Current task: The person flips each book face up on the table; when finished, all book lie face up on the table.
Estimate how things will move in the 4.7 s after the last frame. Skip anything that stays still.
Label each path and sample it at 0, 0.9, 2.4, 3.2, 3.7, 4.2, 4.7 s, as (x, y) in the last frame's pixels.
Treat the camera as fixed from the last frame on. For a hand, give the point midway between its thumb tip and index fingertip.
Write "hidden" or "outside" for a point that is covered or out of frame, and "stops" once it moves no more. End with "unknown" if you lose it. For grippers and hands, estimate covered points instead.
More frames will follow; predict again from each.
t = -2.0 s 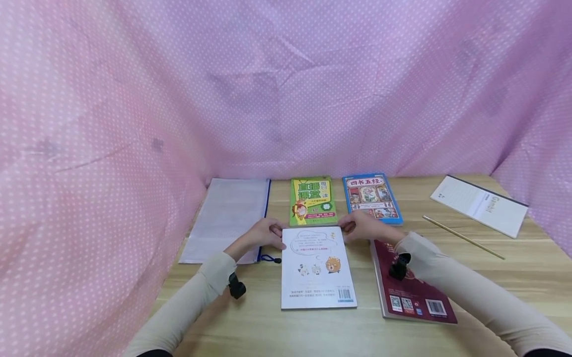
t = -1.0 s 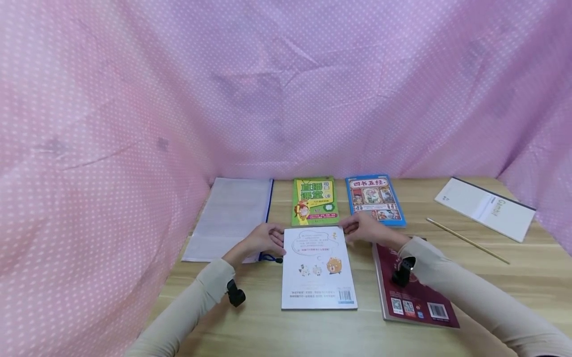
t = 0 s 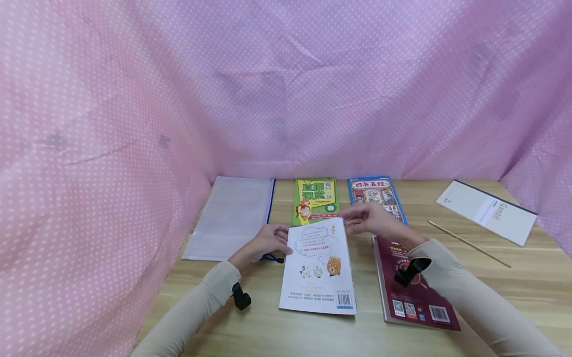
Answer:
white book with orange cartoon cat: (318, 266) (327, 263) (317, 253) (300, 256) (296, 260) stops
left hand: (289, 243) (303, 244) (313, 231) (295, 210) (290, 216) (287, 219) (285, 224)
right hand: (342, 225) (337, 212) (316, 206) (305, 220) (311, 229) (317, 236) (324, 238)

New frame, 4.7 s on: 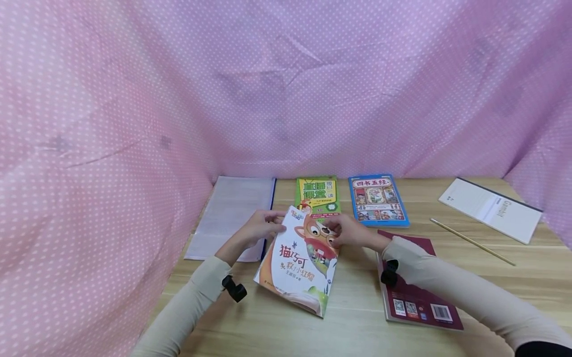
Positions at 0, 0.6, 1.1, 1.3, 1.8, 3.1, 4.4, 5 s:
white book with orange cartoon cat: (299, 261) (300, 263) (303, 265) (307, 264) (314, 263) (322, 263) stops
left hand: (285, 223) (284, 230) (284, 235) (286, 235) (290, 236) (292, 256) (289, 255) (322, 240)
right hand: (324, 237) (329, 241) (330, 240) (332, 238) (336, 239) (341, 236) (338, 234) (352, 223)

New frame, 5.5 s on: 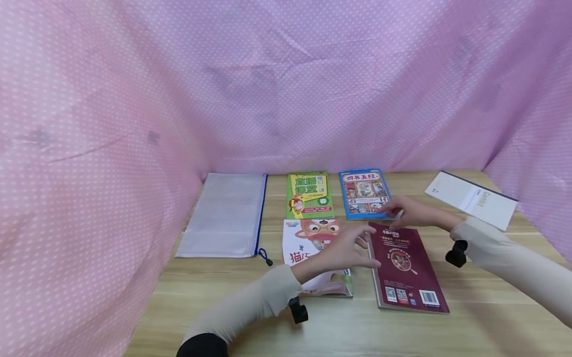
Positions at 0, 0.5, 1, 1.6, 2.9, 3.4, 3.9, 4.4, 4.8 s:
left hand: (379, 250) (383, 278) (382, 278) (380, 272) stops
right hand: (383, 223) (404, 236) (405, 235) (403, 230) (411, 231) (413, 226) (417, 215) (407, 212) (402, 214)

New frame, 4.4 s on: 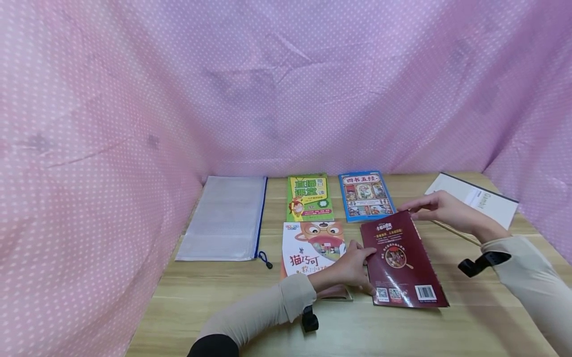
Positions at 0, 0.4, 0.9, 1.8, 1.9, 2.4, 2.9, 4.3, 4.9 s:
maroon Sherlock Holmes book: (400, 261) (400, 261) (398, 260) (394, 258) (391, 257) (376, 251) (364, 249) (351, 256) (359, 257)
left hand: (379, 272) (379, 273) (378, 272) (378, 268) (379, 264) (371, 228) (361, 216) (337, 228) (340, 231)
right hand: (406, 214) (401, 216) (393, 215) (384, 209) (383, 207) (371, 200) (362, 210) (360, 230) (366, 233)

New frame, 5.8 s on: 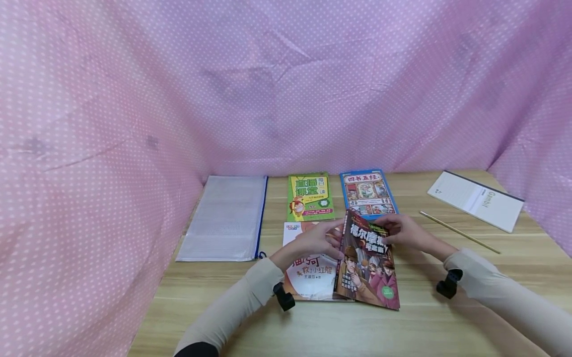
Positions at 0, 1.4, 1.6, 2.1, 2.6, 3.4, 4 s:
maroon Sherlock Holmes book: (367, 261) (390, 263) stops
left hand: (345, 239) (361, 246) (362, 246) (361, 246) (360, 246) (361, 255) (363, 257)
right hand: (378, 234) (397, 233) stops

